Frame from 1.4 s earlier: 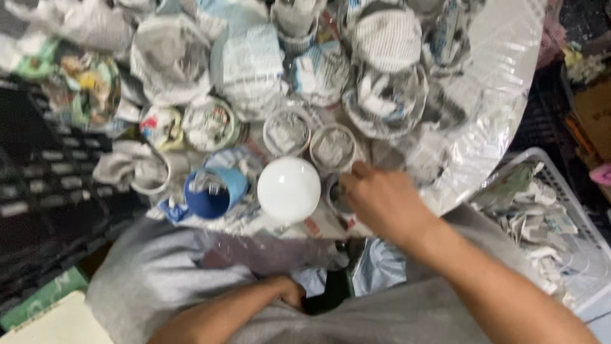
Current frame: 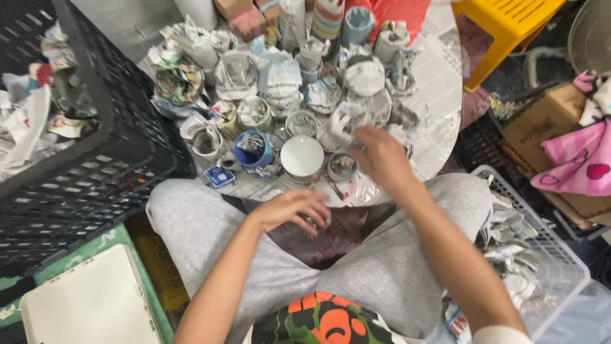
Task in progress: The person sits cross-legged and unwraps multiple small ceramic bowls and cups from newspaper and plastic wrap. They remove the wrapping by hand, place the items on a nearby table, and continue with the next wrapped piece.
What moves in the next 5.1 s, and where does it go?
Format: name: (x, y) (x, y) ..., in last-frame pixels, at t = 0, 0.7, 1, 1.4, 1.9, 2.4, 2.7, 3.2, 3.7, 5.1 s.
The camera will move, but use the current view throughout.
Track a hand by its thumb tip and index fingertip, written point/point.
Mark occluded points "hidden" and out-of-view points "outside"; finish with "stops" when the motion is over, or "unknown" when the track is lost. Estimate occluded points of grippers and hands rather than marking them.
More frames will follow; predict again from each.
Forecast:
blue-rimmed ceramic bowl: (347, 127) (321, 193) (317, 189) (318, 183) (319, 182) (317, 177) (318, 183) (313, 180) (313, 178) (325, 191)
newspaper wrapping sheet: (347, 124) (321, 192) (317, 188) (318, 183) (318, 181) (320, 174) (321, 182) (319, 182) (320, 187) (332, 207)
left hand: (316, 195)/(329, 201) (305, 181)/(321, 175) (302, 176)/(320, 173) (301, 172)/(319, 172) (295, 171)/(317, 170) (289, 166)/(317, 171) (298, 172)/(316, 166) (288, 164)/(315, 166) (290, 166)/(315, 169) (293, 173)/(314, 178)
right hand: (350, 153)/(352, 139) (334, 202)/(330, 186) (333, 190)/(329, 179) (330, 185)/(323, 169) (347, 168)/(343, 162) (359, 155)/(352, 154) (339, 178)/(341, 167) (361, 188)/(360, 190) (358, 203)/(363, 212) (327, 219)/(312, 208)

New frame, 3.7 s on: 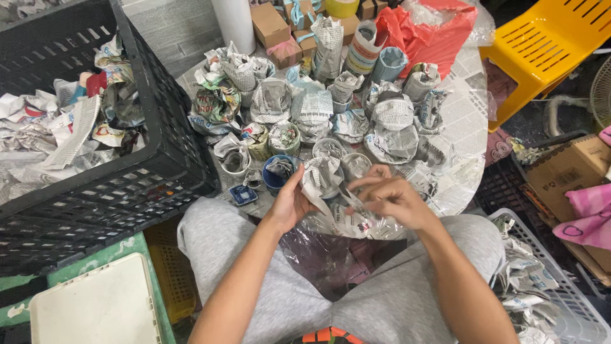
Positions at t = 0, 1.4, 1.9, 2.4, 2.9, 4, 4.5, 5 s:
blue-rimmed ceramic bowl: (322, 180) (334, 194) (339, 195) (344, 208) (338, 214) (345, 200) (367, 192) (375, 212)
newspaper wrapping sheet: (329, 189) (340, 210) (346, 217) (347, 227) (342, 227) (342, 212) (335, 198) (341, 229)
left hand: (299, 166)/(323, 171) (301, 175)/(321, 181) (312, 208)/(332, 178) (314, 211)/(336, 185) (321, 215)/(336, 188) (311, 195)/(321, 203) (316, 200)/(319, 182) (317, 218)/(329, 205)
right hand: (369, 206)/(374, 216) (336, 222)/(322, 210) (354, 198)/(343, 182) (355, 174)/(355, 173) (357, 167)/(360, 160) (351, 194)/(358, 185) (373, 180)/(380, 186) (373, 199)/(373, 198)

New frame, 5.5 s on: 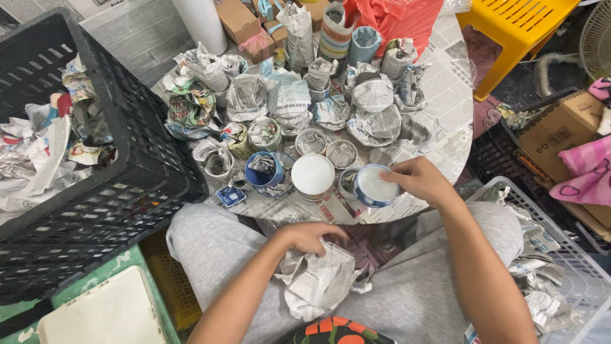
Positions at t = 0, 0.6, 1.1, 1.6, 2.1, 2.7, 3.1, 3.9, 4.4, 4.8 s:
small blue-and-white cup stuffed with paper: (350, 183) (350, 183) (363, 169) (361, 169) (364, 165) stops
blue-rimmed ceramic bowl: (376, 185) (350, 210) (351, 202) stops
newspaper wrapping sheet: (318, 279) (315, 263) (329, 258) (333, 254) (335, 251) (306, 206) (318, 195) (331, 172) (330, 170) (337, 181)
left hand: (321, 256)/(346, 241) (313, 240)/(322, 206) (325, 239)/(328, 200) (327, 234)/(332, 197) (327, 231)/(327, 199) (294, 192)/(294, 177) (302, 182)/(304, 172) (316, 188)/(314, 162) (323, 199)/(307, 157) (313, 189)/(307, 180)
right hand: (384, 178)/(387, 182) (358, 203)/(366, 205) (360, 193)/(370, 193) (371, 168)/(366, 192) (372, 169)/(374, 186) (367, 168)/(376, 169) (355, 182)/(358, 148) (359, 174)/(357, 168) (343, 193)/(344, 160) (355, 185)/(353, 173)

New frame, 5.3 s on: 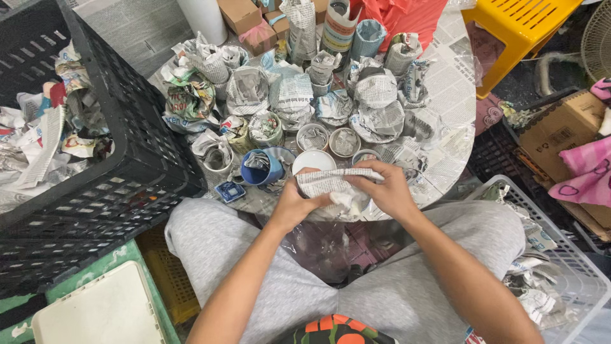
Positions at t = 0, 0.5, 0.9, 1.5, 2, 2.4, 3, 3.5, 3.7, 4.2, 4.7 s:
newspaper wrapping sheet: (336, 184) (329, 172) (332, 162) (335, 186) (336, 200) (337, 207) (329, 191) (328, 183) (329, 184) (348, 180) (349, 192)
left hand: (332, 197)/(327, 180) (325, 185)/(320, 171) (317, 180)/(317, 170) (314, 183)/(319, 174) (308, 201)/(325, 200) (331, 215)/(337, 209) (319, 185)/(326, 178) (325, 191)/(331, 181) (328, 190)/(334, 183) (333, 193)/(329, 176) (340, 215)/(347, 200)
right hand: (352, 180)/(350, 171) (327, 201)/(347, 160) (352, 177)/(349, 161) (360, 191)/(349, 163) (367, 193)/(353, 193) (362, 199)/(342, 185) (335, 209)/(327, 182) (330, 205)/(329, 177) (334, 200)/(330, 172) (364, 185)/(361, 171) (355, 189)/(358, 183)

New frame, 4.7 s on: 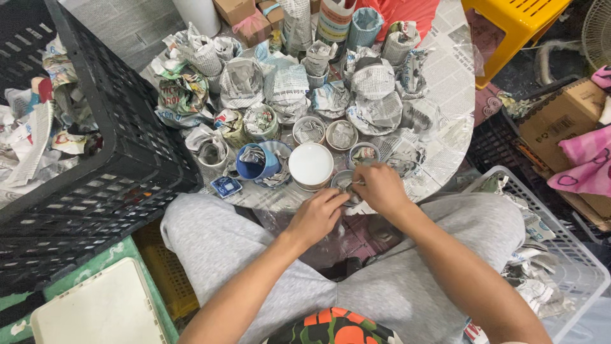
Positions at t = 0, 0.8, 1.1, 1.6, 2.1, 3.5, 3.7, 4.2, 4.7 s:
small blue-and-white cup stuffed with paper: (364, 156) (362, 157) (358, 155) (367, 130) (343, 129) stops
blue-rimmed ceramic bowl: (347, 187) (348, 187) (346, 185) (353, 191) (309, 120) (309, 128) stops
newspaper wrapping sheet: (348, 188) (349, 187) (346, 185) (354, 193) (313, 121) (308, 129) stops
bowl wrapped in blue-lettered newspaper: (402, 153) (402, 153) (402, 153) (402, 153) (402, 153) (386, 160) (371, 160) (327, 196) (304, 239)
crumpled dark newspaper wad: hidden hidden hidden hidden hidden hidden hidden (334, 188) (319, 227)
left hand: (340, 211)/(347, 196) (341, 216)/(347, 200) (340, 214)/(353, 194) (336, 219)/(342, 212) (305, 143)/(307, 135) (363, 212)/(367, 195) (340, 179)/(361, 185) (325, 191)/(340, 193) (309, 237)/(320, 216)
right hand: (355, 185)/(358, 179) (354, 174)/(360, 156) (343, 168)/(363, 139) (354, 145)/(373, 113) (335, 144)/(345, 106) (373, 172)/(413, 148) (365, 182)/(403, 139) (346, 234)/(345, 212) (323, 235)/(321, 221)

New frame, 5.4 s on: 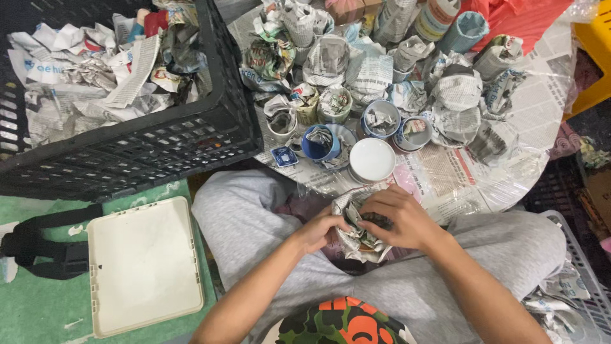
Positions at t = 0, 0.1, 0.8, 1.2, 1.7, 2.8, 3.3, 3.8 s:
bowl wrapped in blue-lettered newspaper: (363, 226) (360, 226) (350, 220) (351, 219) (357, 216) (362, 216) (366, 220) (366, 222)
crumpled dark newspaper wad: (363, 216) (360, 215) (351, 209) (352, 209) (358, 208) (368, 204) (401, 183) (493, 167)
left hand: (347, 227)/(358, 205) (345, 225)/(356, 205) (337, 220)/(346, 200) (338, 219)/(345, 200) (343, 219)/(351, 197) (344, 218)/(352, 193) (353, 218)/(356, 202) (351, 222)/(355, 206)
right hand: (363, 226)/(364, 215) (360, 226)/(361, 213) (351, 227)/(348, 197) (348, 234)/(346, 193) (353, 230)/(352, 193) (373, 210)/(371, 192) (414, 173)/(417, 160) (520, 172)/(534, 168)

